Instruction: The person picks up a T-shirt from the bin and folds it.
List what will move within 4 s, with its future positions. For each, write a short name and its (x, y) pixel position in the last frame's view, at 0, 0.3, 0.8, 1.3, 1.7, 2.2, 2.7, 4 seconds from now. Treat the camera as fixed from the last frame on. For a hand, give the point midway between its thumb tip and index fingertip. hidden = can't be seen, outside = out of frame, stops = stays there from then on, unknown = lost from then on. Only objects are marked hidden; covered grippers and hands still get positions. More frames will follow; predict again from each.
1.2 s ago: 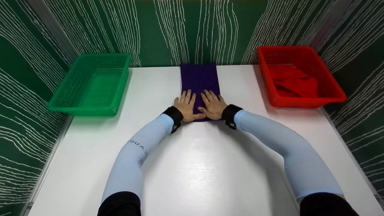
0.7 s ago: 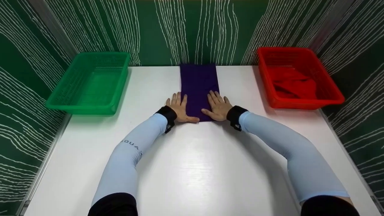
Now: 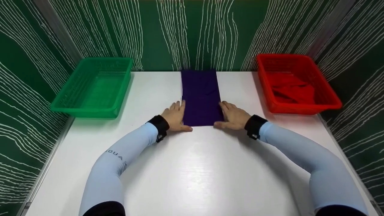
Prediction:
purple T-shirt: (201, 98) (201, 98) (201, 98) (202, 105) (203, 118) (204, 110) (203, 111) (201, 111)
left hand: (197, 115) (202, 119) (194, 120) (193, 127) (194, 134) (195, 95) (196, 96) (209, 112)
right hand: (225, 113) (225, 119) (226, 121) (229, 124) (232, 124) (226, 94) (222, 96) (206, 107)

